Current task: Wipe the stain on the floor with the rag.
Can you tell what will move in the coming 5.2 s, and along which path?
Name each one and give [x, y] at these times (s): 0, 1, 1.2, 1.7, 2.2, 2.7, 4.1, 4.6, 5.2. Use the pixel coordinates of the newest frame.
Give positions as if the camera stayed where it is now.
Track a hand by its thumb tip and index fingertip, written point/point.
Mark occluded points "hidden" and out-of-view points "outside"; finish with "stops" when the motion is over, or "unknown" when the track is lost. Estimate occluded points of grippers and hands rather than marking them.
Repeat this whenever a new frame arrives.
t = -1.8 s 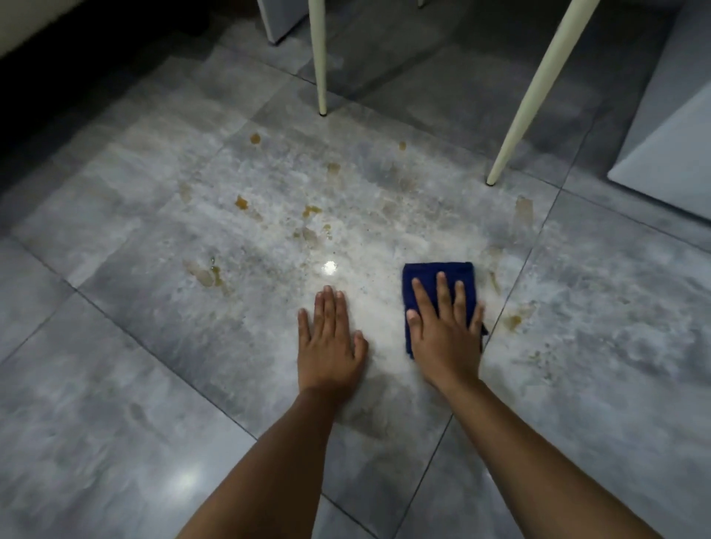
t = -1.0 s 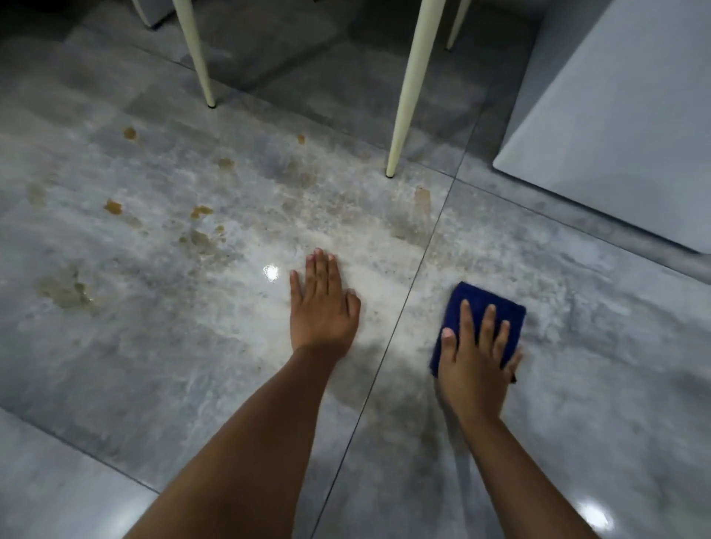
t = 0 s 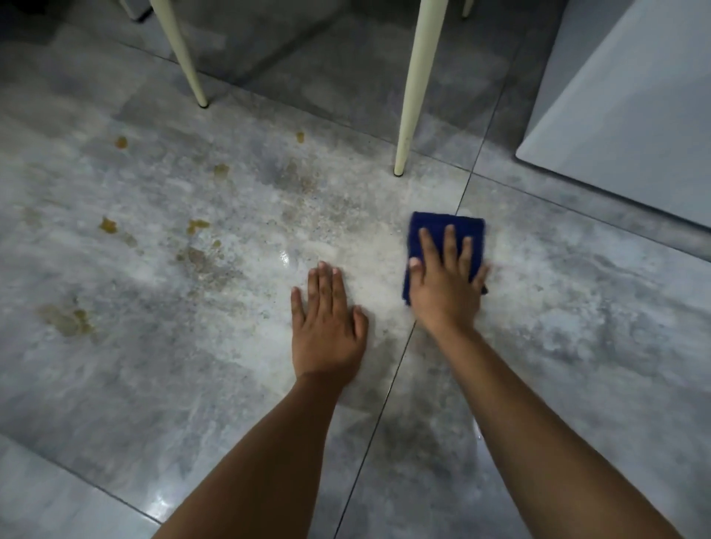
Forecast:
dark blue rag: [446, 258] [550, 367] [479, 363] [508, 436] [433, 437] [352, 429] [166, 347] [54, 336] [63, 309]
left hand: [355, 307]/[331, 267] [355, 308]/[331, 267] [355, 305]/[332, 267] [375, 393]/[361, 341] [334, 428]/[320, 374] [208, 413]/[169, 372] outside outside outside
right hand: [425, 251]/[437, 224] [519, 350]/[547, 327] [445, 361]/[465, 328] [476, 428]/[502, 396] [395, 439]/[414, 398] [313, 438]/[327, 393] [140, 359]/[134, 319] [28, 365]/[16, 331] [31, 329]/[30, 292]

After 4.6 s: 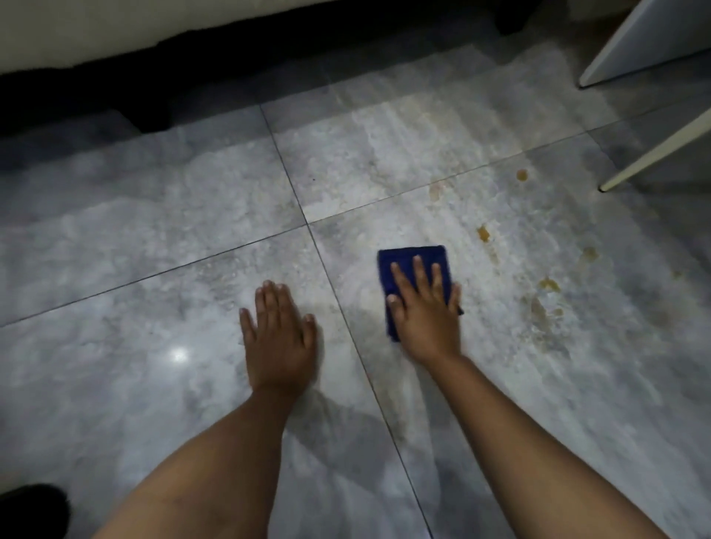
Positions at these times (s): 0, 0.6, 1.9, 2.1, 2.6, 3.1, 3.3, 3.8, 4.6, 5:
dark blue rag: [418, 292] [429, 276] [540, 338] [580, 297] [530, 256] [537, 245] [468, 253] [466, 240] [549, 265] [578, 289]
left hand: [306, 317]/[278, 286] [303, 318]/[275, 287] [400, 267]/[373, 235] [402, 266]/[374, 234] [402, 267]/[375, 235] [403, 266]/[376, 235] [402, 266]/[376, 234] [401, 265]/[373, 233] [474, 252]/[450, 212] [493, 249]/[465, 214]
right hand: [390, 299]/[394, 267] [402, 273]/[413, 246] [515, 333]/[529, 312] [550, 291]/[567, 273] [504, 251]/[517, 229] [512, 238]/[522, 219] [452, 254]/[453, 227] [446, 233]/[455, 209] [525, 260]/[537, 235] [555, 279]/[574, 256]

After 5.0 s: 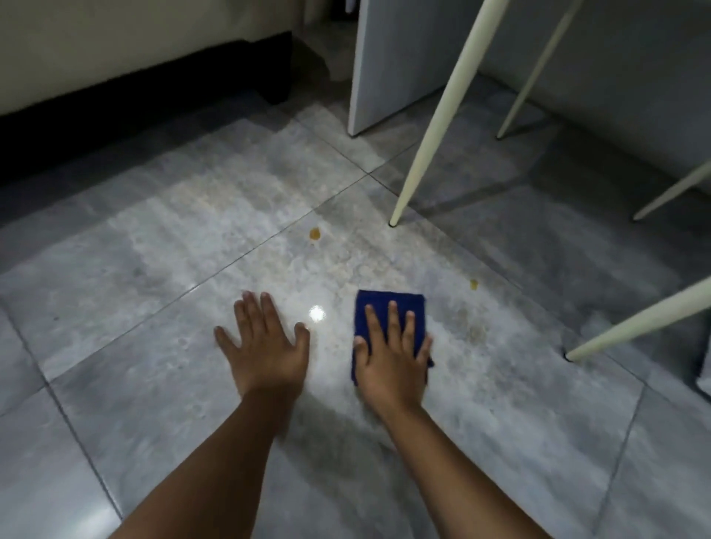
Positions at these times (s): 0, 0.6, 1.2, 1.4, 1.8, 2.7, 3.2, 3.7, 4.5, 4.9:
dark blue rag: [391, 337] [401, 303] [406, 317] [358, 268] [374, 262] [479, 501] outside outside outside outside
left hand: [296, 324]/[258, 296] [297, 324]/[258, 295] [301, 323]/[260, 294] [300, 321]/[260, 292] [298, 321]/[259, 293] [303, 325]/[259, 298] [299, 509]/[277, 439] outside/[284, 478] outside outside
right hand: [365, 335]/[378, 303] [376, 302]/[390, 275] [382, 315]/[394, 285] [338, 271]/[335, 246] [350, 257]/[358, 235] [438, 491]/[453, 448] outside outside outside outside

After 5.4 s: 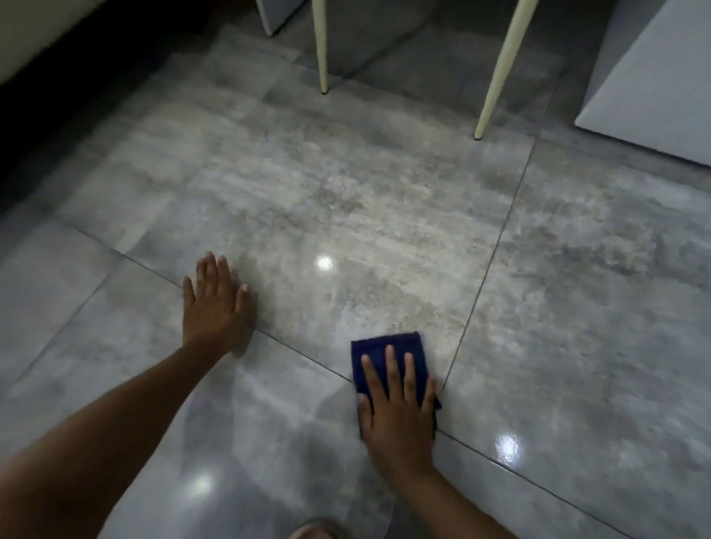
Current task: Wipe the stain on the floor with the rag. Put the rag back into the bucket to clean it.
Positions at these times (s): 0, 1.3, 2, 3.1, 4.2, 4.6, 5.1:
dark blue rag: [393, 385] [254, 277] [475, 289] [684, 316] [708, 416] outside outside
left hand: [247, 286]/[218, 259] [144, 321]/[116, 311] [335, 274]/[318, 243] [529, 278]/[509, 243] [584, 333]/[572, 298] [613, 340]/[602, 300] outside
right hand: [365, 395]/[372, 359] [232, 294]/[229, 268] [444, 286]/[462, 261] [653, 302]/[683, 290] [692, 407]/[699, 389] outside outside

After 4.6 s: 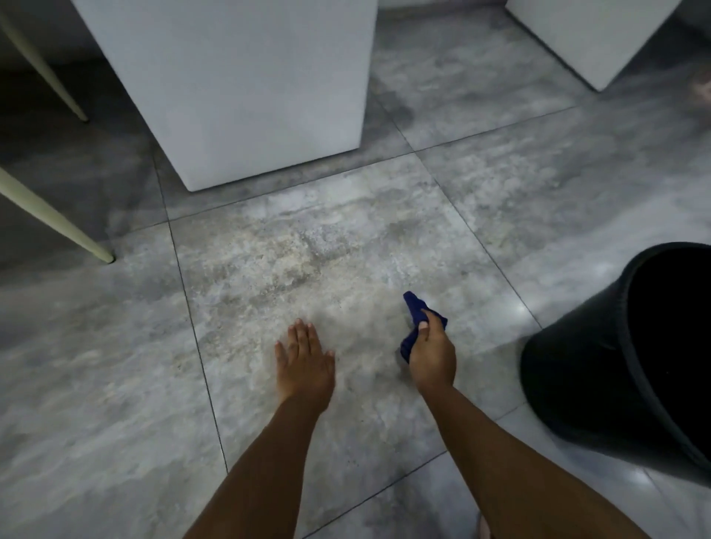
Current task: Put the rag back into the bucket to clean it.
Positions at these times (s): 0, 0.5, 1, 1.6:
dark blue rag: [421, 326] [629, 301] outside [688, 457]
left hand: [327, 346]/[303, 321] [456, 323]/[435, 280] [651, 398]/[663, 342] [608, 399]/[638, 346]
right hand: [427, 322]/[424, 311] [673, 266]/[632, 256] outside [682, 462]/[702, 410]

